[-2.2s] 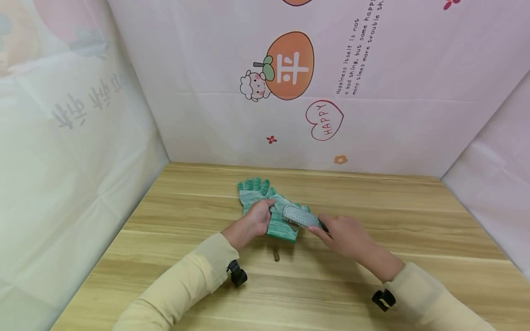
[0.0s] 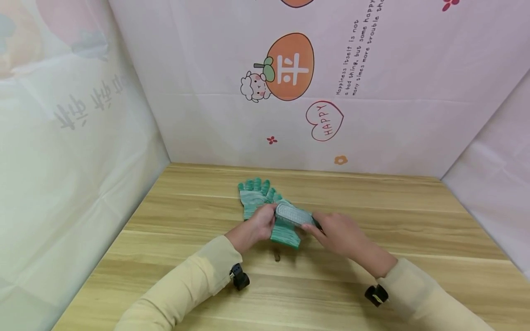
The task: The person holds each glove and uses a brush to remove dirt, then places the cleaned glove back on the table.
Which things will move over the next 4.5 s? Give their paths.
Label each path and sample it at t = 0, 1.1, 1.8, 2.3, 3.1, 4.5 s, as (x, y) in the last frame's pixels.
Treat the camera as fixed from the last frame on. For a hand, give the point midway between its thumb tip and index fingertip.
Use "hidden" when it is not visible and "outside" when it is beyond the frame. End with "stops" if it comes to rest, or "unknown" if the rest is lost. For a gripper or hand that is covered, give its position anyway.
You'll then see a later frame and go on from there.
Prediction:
gray-blue cleaning brush: (300, 217) (304, 219) (298, 217) (298, 218) (306, 220) (312, 224)
right hand: (316, 229) (320, 231) (314, 229) (315, 230) (322, 232) (328, 236)

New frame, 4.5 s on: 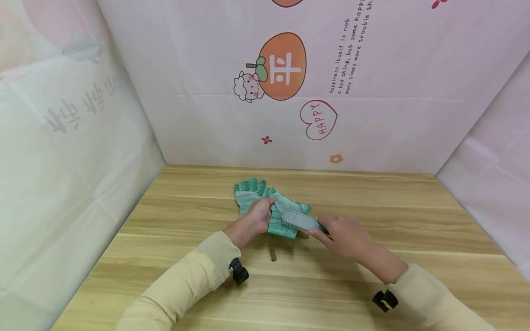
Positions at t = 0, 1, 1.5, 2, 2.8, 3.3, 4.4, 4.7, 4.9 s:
green knit glove: (285, 214) (284, 209) (284, 205) (285, 198) (296, 184) (297, 188) (290, 203) stops
gray-blue cleaning brush: (306, 222) (317, 228) (322, 230) (323, 232) (329, 235) stops
left hand: (281, 199) (279, 196) (279, 192) (280, 183) (290, 171) (293, 176) (280, 190) (283, 192) (284, 192)
right hand: (323, 235) (332, 240) (338, 243) (339, 244) (344, 247) (347, 247) (341, 246) stops

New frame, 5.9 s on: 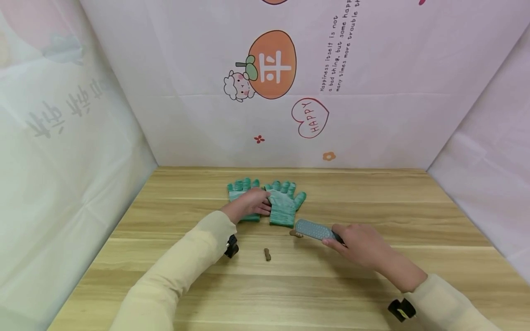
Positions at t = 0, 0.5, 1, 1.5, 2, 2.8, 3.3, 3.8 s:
gray-blue cleaning brush: (321, 232) (320, 231) (320, 229) (326, 222) (334, 214) (345, 219) stops
left hand: (274, 193) (269, 193) (266, 191) (261, 192) (254, 194) (249, 200) (247, 203) (247, 205)
right hand: (334, 242) (333, 242) (335, 240) (341, 233) (349, 226) (359, 228) stops

